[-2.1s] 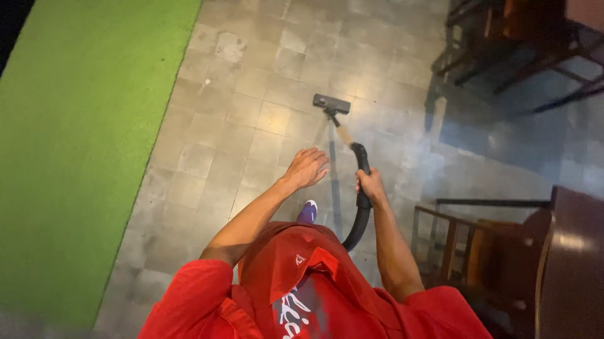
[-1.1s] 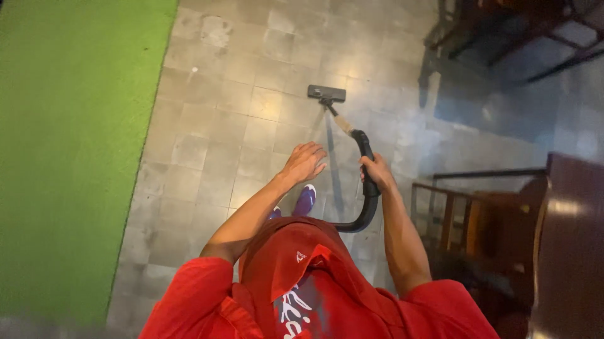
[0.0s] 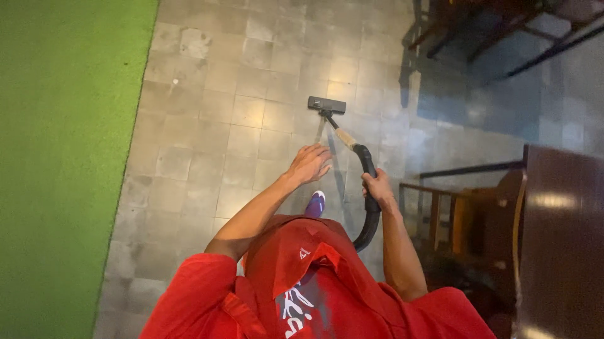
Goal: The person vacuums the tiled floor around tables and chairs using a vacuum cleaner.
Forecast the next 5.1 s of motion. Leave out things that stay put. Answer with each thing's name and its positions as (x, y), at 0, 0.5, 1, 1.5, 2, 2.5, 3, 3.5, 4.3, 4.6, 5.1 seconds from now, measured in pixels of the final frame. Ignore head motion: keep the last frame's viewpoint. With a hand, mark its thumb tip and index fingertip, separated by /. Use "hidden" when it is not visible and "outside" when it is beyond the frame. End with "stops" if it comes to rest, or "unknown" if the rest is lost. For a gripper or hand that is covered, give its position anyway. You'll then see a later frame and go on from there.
vacuum wand with black hose and floor nozzle: (357, 148) (372, 96) (378, 129) (383, 206) (389, 187) (417, 122) (428, 98) (436, 150) (451, 173) (463, 137) (476, 97)
left hand: (328, 167)/(330, 155) (342, 147)/(341, 136) (348, 161)/(349, 150) (368, 207)/(374, 195) (368, 197)/(371, 186) (391, 159)/(391, 148) (399, 150)/(398, 139) (407, 174)/(408, 163) (421, 189)/(423, 178) (437, 165)/(437, 155) (447, 152)/(445, 142)
right hand: (363, 175)/(367, 176) (377, 118)/(379, 119) (385, 153)/(387, 153) (388, 239)/(388, 240) (393, 218)/(393, 217) (422, 147)/(423, 147) (433, 121)/(433, 120) (444, 179)/(444, 179) (457, 205)/(456, 203) (469, 165)/(469, 164) (478, 121)/(480, 119)

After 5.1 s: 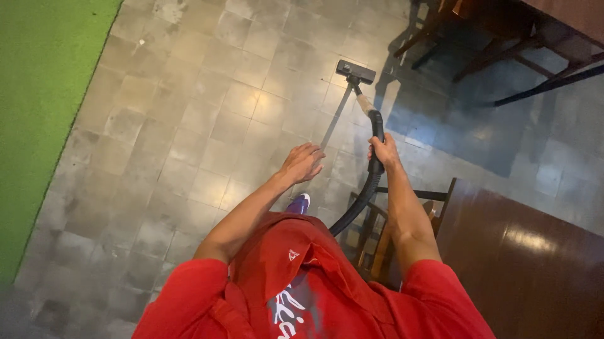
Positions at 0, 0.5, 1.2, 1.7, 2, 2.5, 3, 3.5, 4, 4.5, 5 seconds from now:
vacuum wand with black hose and floor nozzle: (373, 114) (365, 154) (344, 235) (378, 180) (405, 141) (407, 120) (366, 166) (330, 197) (356, 144) (374, 95) (350, 106)
left hand: (320, 167)/(323, 155) (321, 184)/(325, 172) (318, 231)/(326, 220) (334, 198)/(341, 187) (354, 172)/(358, 161) (353, 160)/(357, 148) (330, 176)/(338, 165) (318, 194)/(328, 186) (320, 150)/(324, 138) (306, 128)/(308, 117) (286, 136)/(289, 125)
right hand: (370, 140)/(375, 139) (364, 183)/(367, 180) (336, 270)/(340, 268) (374, 209)/(376, 208) (400, 167)/(403, 168) (399, 146)/(404, 146) (357, 193)/(361, 194) (319, 235)/(326, 229) (352, 179)/(356, 177) (370, 122)/(373, 123) (344, 134)/(350, 133)

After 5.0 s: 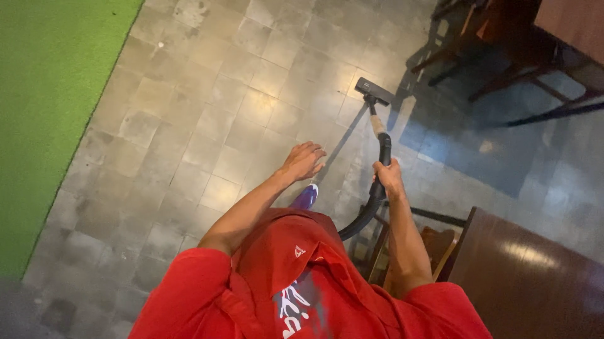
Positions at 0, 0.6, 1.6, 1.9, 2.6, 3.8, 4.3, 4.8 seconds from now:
vacuum wand with black hose and floor nozzle: (383, 137) (314, 197) (331, 97) (334, 77) (278, 133) (259, 20) outside (229, 41)
left hand: (321, 165)/(323, 154) (288, 198)/(292, 186) (269, 132)/(269, 121) (266, 131)/(265, 118) (234, 146)/(236, 133) (192, 80)/(188, 69) (182, 67)/(178, 57) (175, 70)/(175, 58)
right hand: (375, 165)/(381, 163) (310, 236)/(316, 227) (333, 125)/(339, 124) (332, 103)/(338, 101) (281, 164)/(287, 161) (261, 46)/(269, 44) (254, 23)/(260, 26) (230, 71)/(239, 70)

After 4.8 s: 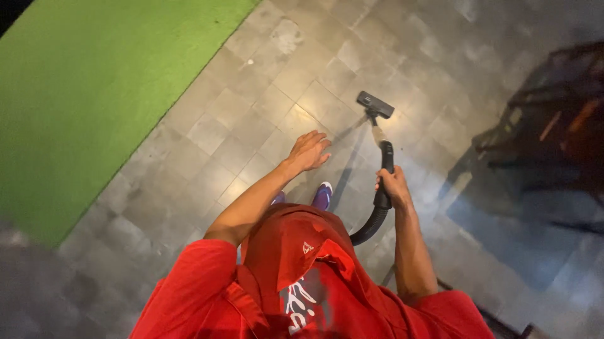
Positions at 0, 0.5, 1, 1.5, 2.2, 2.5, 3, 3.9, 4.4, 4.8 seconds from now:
vacuum wand with black hose and floor nozzle: (385, 144) (360, 154) (376, 91) (392, 45) (317, 71) (294, 67) (312, 1) outside outside outside
left hand: (327, 156)/(329, 143) (324, 156)/(329, 143) (320, 120)/(322, 108) (322, 92)/(321, 80) (273, 85)/(275, 73) (261, 83)/(262, 71) (255, 42)/(257, 30) outside outside outside
right hand: (378, 172)/(384, 171) (356, 187)/(360, 186) (372, 119)/(376, 119) (388, 69)/(391, 70) (314, 102)/(322, 101) (294, 99)/(302, 98) (312, 32)/(318, 31) outside outside outside

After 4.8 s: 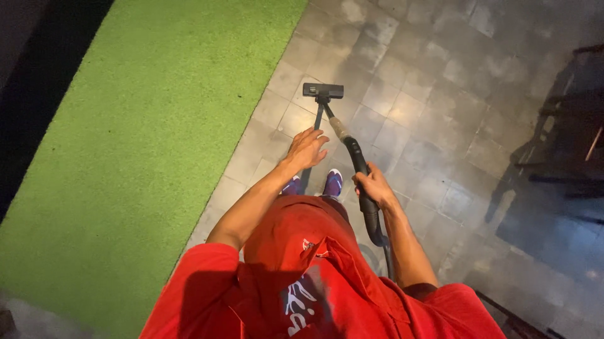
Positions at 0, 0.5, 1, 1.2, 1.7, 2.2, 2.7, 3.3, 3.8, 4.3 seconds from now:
vacuum wand with black hose and floor nozzle: (348, 140) (330, 102) (328, 140) (328, 132) (329, 137) (353, 215) (340, 188) (325, 238) (301, 285) (284, 229)
left hand: (325, 152)/(327, 139) (306, 153)/(305, 139) (300, 152)/(300, 140) (300, 155)/(299, 143) (305, 175)/(302, 160) (340, 225)/(337, 203) (333, 257)/(331, 250) (309, 267)/(308, 258) (285, 287)/(285, 277) (254, 303)/(254, 291)
right hand: (355, 177)/(357, 171) (333, 130)/(336, 128) (338, 177)/(342, 170) (336, 166)/(341, 161) (333, 171)/(338, 162) (369, 249)/(369, 236) (347, 213)/(352, 205) (336, 268)/(337, 262) (311, 321)/(316, 313) (290, 253)/(296, 249)

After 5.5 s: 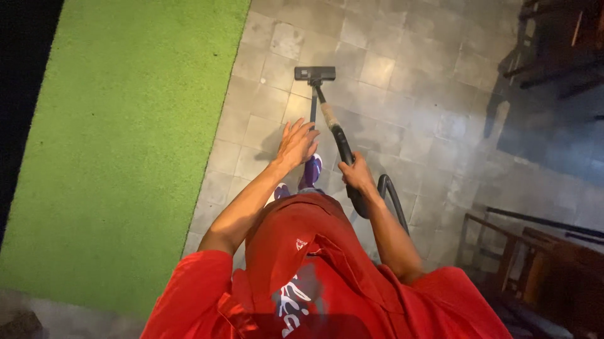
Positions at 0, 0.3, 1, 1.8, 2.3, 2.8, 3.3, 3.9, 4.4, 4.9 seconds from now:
vacuum wand with black hose and floor nozzle: (335, 128) (339, 78) (342, 36) (307, 81) (293, 97) (255, 177) (265, 159) (311, 52) (309, 74) (314, 82)
left hand: (315, 144)/(318, 133) (318, 116)/(317, 105) (312, 78)/(313, 67) (277, 85)/(283, 74) (252, 119)/(258, 109) (244, 162)/(250, 151) (239, 156)/(244, 145) (258, 87)/(264, 75) (276, 64)/(282, 55) (301, 64)/(310, 57)
right hand: (341, 164)/(348, 159) (341, 111)/(348, 107) (344, 69)/(350, 67) (296, 116)/(305, 116) (282, 132)/(292, 130) (239, 216)/(251, 212) (250, 195)/(263, 192) (300, 79)/(309, 80) (296, 105)/(306, 109) (295, 113)/(307, 117)

